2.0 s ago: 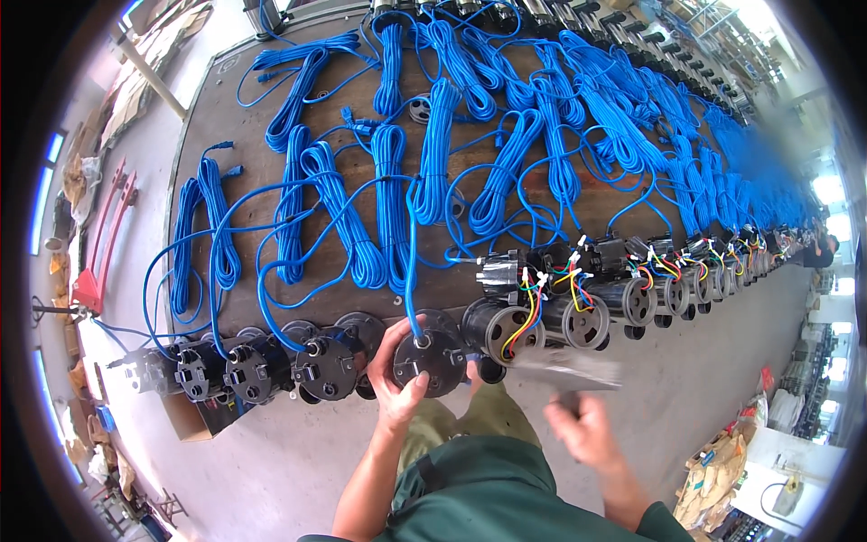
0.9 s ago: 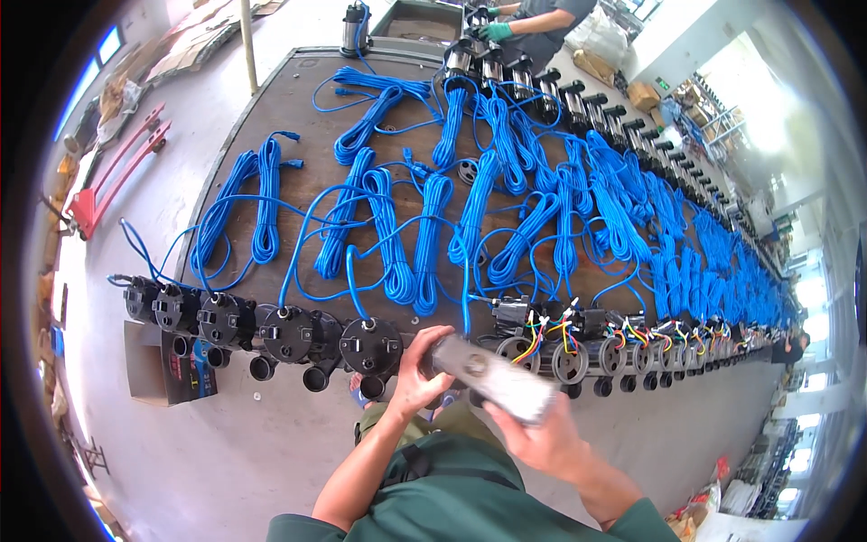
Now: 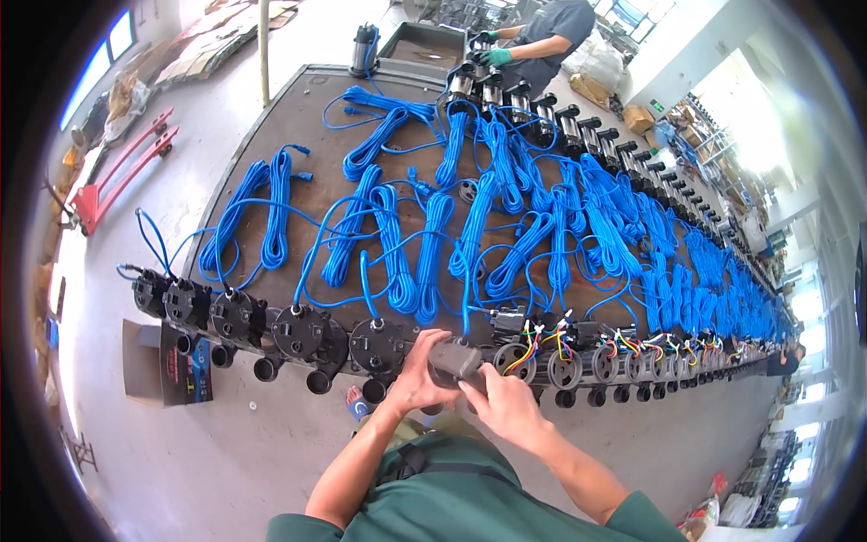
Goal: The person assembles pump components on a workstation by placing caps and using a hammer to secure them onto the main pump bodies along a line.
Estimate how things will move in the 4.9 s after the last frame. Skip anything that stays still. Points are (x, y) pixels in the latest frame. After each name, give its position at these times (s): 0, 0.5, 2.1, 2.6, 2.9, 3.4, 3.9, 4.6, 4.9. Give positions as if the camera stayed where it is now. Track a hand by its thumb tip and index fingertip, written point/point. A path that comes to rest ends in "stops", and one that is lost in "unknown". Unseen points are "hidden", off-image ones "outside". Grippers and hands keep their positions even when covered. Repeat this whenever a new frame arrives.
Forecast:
steel hammer with dark handle: (461, 364) (500, 360) (546, 389) (527, 401) (503, 415) (592, 403) (601, 367) (620, 364) (620, 364)
black pump cap with blue cord: (509, 322) (509, 322) (509, 322) (509, 322) (509, 322) (509, 322) (479, 321) (527, 317) (545, 310)
left hand: (460, 395)/(450, 335) (459, 396)/(444, 340) (443, 408)/(436, 390) (438, 413)/(431, 397) (441, 412)/(429, 392) (513, 409)/(504, 401) (495, 312)/(480, 311) (509, 338)/(513, 309) (519, 320)/(534, 333)
right hand: (466, 382)/(482, 384) (502, 389)/(517, 386) (522, 409)/(519, 423) (515, 418)/(521, 434) (492, 435)/(501, 445) (588, 414)/(606, 411) (613, 380)/(620, 359) (549, 279)/(517, 299) (545, 270)/(530, 291)

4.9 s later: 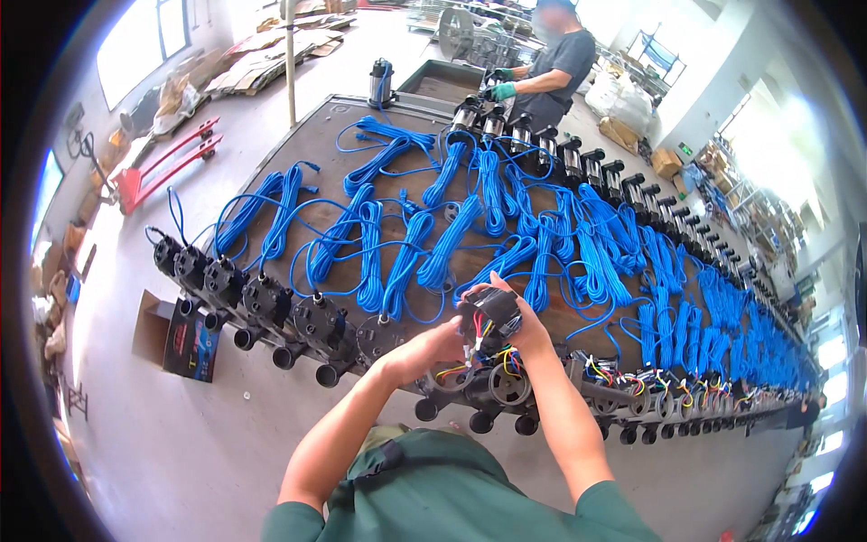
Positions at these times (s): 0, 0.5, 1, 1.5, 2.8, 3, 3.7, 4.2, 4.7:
steel hammer with dark handle: (585, 388) (585, 388) (585, 388) (585, 388) (585, 388) (585, 388) (585, 388) (573, 392) (502, 395)
black pump cap with blue cord: (490, 314) (490, 332) (471, 353) (472, 356) (447, 369) (451, 367) (448, 370) stops
left hand: (456, 317)/(479, 338) (486, 365)/(460, 364) (461, 385)/(449, 351) (456, 385)/(447, 351) (447, 370)/(447, 344) (450, 369)/(452, 344) (451, 373)/(448, 348) stops
right hand: (496, 275)/(475, 293) (489, 290)/(472, 314) (482, 309)/(466, 330) (493, 315)/(479, 332) (476, 319)/(458, 323) (468, 285)/(455, 298) (615, 409)/(624, 382) (589, 423)/(603, 419) (496, 420)/(511, 419)

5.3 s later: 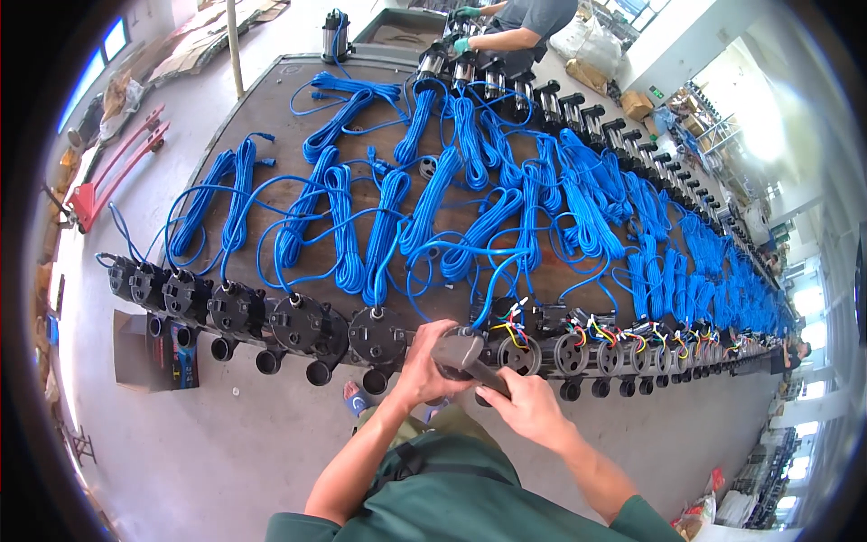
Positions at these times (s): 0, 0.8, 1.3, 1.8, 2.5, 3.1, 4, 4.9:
steel hammer with dark handle: (466, 359) (465, 352) (513, 353) (514, 359) (535, 408) (517, 390) (615, 381) (628, 356)
black pump cap with blue cord: (457, 355) (454, 356) (459, 356) (460, 354) (439, 369) (440, 367) (453, 345) (453, 345)
black pump cap with blue cord: (505, 316) (505, 316) (505, 316) (505, 316) (505, 316) (505, 316) (505, 316) (529, 309)
left hand: (471, 383)/(455, 324) (469, 382)/(454, 324) (471, 382)/(453, 326) (464, 381)/(448, 325) (445, 395)/(433, 381) (442, 396)/(428, 378) (485, 413)/(479, 416) (519, 315)/(544, 283)
right hand: (481, 390)/(498, 389) (480, 384)/(496, 385) (520, 391)/(534, 393) (518, 392)/(526, 393) (515, 427)/(521, 441) (505, 403)/(508, 421) (613, 393)/(630, 390) (568, 279)/(537, 297)

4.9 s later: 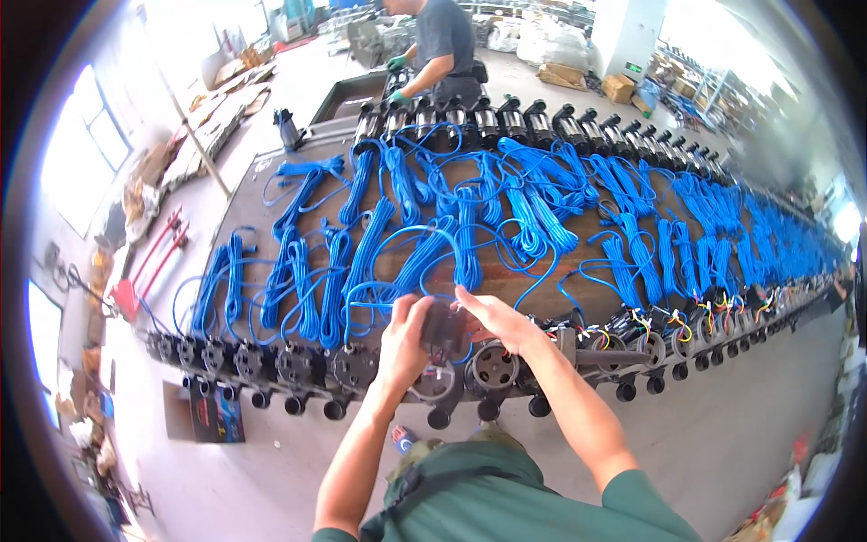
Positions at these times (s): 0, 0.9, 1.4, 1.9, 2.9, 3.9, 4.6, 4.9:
steel hammer with dark handle: (577, 355) (577, 355) (577, 355) (577, 355) (577, 355) (534, 390) (438, 374) (455, 368)
black pump cap with blue cord: (444, 327) (470, 347) (464, 357) (441, 371) (436, 385) (437, 394) (449, 381) (451, 377)
left hand: (422, 334)/(430, 298) (460, 378)/(437, 339) (458, 381)/(425, 355) (434, 412)/(422, 365) (437, 379)/(430, 354) (436, 384)/(426, 361) (466, 403)/(429, 349) (462, 397)/(429, 352)
right hand: (458, 288)/(451, 313) (464, 315)/(458, 319) (452, 327)/(448, 332) (436, 347)/(433, 349) (442, 245)/(432, 254) (524, 415)/(526, 410) (439, 399)/(438, 381) (470, 393)/(471, 378)

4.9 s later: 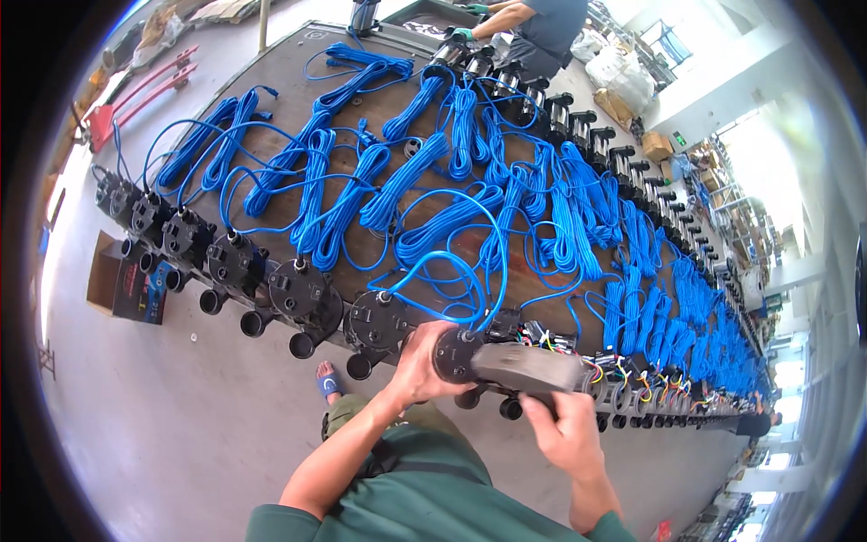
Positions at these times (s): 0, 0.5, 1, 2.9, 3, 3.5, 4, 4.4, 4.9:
steel hammer with dark handle: (528, 371) (529, 368) (510, 371) (537, 405) (489, 400) (507, 432) (600, 399) (612, 390) (618, 396)
black pump cap with blue cord: (458, 355) (461, 355) (467, 356) (418, 368) (417, 368) (417, 363) (461, 345) stops
black pump cap with blue cord: (504, 324) (504, 324) (504, 324) (504, 324) (504, 324) (504, 324) (504, 324) (479, 296) (543, 322)
left hand: (469, 383)/(456, 324) (468, 382)/(459, 325) (470, 384)/(458, 328) (423, 396)/(421, 372) (424, 398)/(421, 372) (419, 407)/(407, 390) (530, 310)/(513, 295) (477, 297)/(469, 290) (517, 336)/(531, 302)
right hand: (522, 398)/(523, 381) (503, 383)/(506, 365) (504, 390)/(521, 384) (512, 419)/(498, 430) (480, 419)/(475, 433) (491, 446)/(488, 455) (597, 414)/(614, 401) (614, 395)/(627, 378) (585, 298)/(540, 299)

